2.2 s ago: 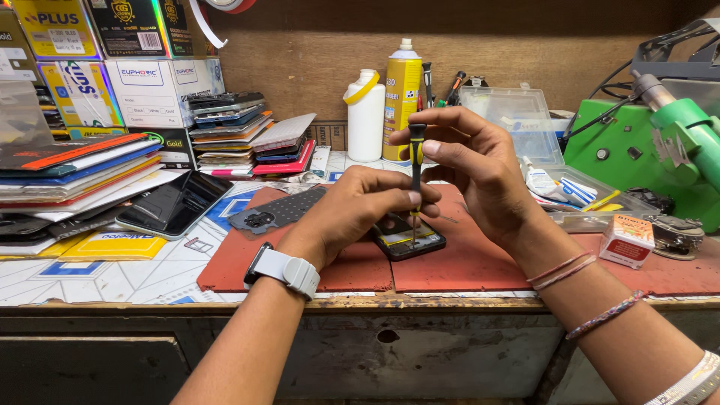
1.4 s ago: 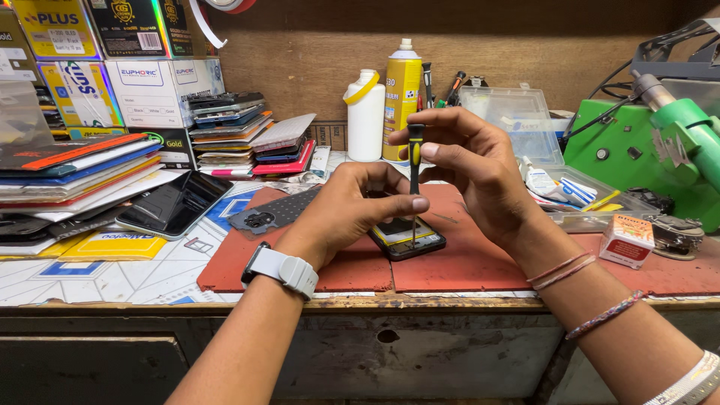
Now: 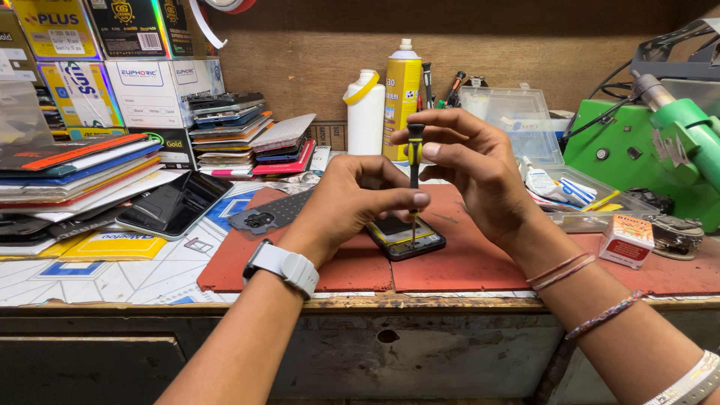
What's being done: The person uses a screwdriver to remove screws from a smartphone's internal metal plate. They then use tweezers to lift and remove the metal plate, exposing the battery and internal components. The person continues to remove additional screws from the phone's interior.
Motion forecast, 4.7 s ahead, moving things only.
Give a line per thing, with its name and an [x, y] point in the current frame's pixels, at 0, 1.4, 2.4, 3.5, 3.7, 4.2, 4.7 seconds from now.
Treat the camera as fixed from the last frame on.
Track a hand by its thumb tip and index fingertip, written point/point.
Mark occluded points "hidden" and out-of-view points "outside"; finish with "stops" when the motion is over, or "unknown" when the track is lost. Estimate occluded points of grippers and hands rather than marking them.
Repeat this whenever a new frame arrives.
left hand: [424, 199]/[415, 197] [411, 197]/[426, 186] [419, 198]/[415, 190] [425, 204]/[410, 204] [419, 200]/[421, 200] [422, 201]/[408, 206] [415, 201]/[421, 210]

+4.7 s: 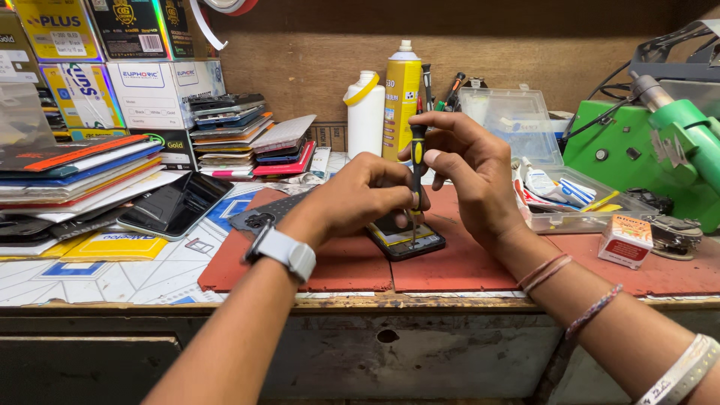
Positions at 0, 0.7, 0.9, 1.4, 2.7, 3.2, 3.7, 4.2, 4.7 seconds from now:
black and yellow screwdriver: [417, 175] [420, 175] [420, 174] [417, 168] [403, 153] [425, 148] stops
left hand: [414, 200]/[420, 209] [420, 200]/[419, 198] [420, 197]/[418, 201] [417, 195]/[415, 193] [404, 155]/[400, 173] [399, 167]/[399, 184] [402, 192]/[398, 193] [293, 178]/[287, 170] [307, 195]/[289, 181]
right hand: [434, 153]/[416, 122] [431, 154]/[422, 122] [433, 154]/[421, 121] [431, 160]/[421, 112] [406, 185]/[412, 164] [423, 161]/[440, 124] stops

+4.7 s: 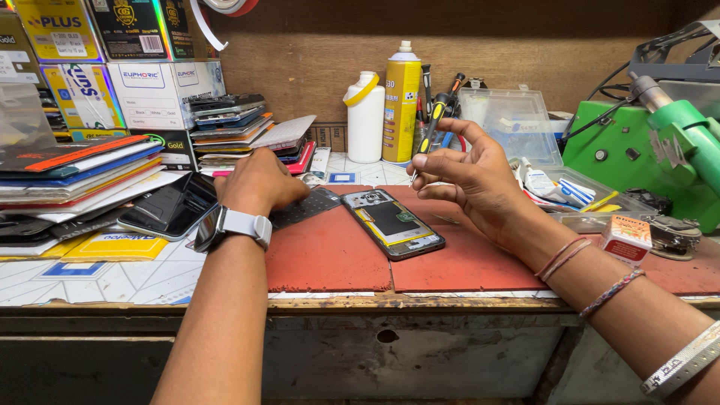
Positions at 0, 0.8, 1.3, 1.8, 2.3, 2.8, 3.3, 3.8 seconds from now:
black and yellow screwdriver: [425, 145] [425, 145] [425, 145] [426, 145] [433, 138] [424, 159] [437, 154] [436, 164]
left hand: [306, 196]/[288, 182] [293, 188]/[285, 186] [294, 186]/[292, 193] [298, 184]/[295, 195] [348, 164]/[357, 171] [407, 208]/[408, 204] [417, 207]/[419, 199] [417, 210]/[417, 198]
right hand: [422, 160]/[435, 126] [423, 158]/[433, 127] [424, 159]/[432, 128] [422, 160]/[431, 129] [422, 169]/[460, 90] [419, 194]/[433, 107] [429, 183]/[449, 103] [427, 185]/[442, 114]

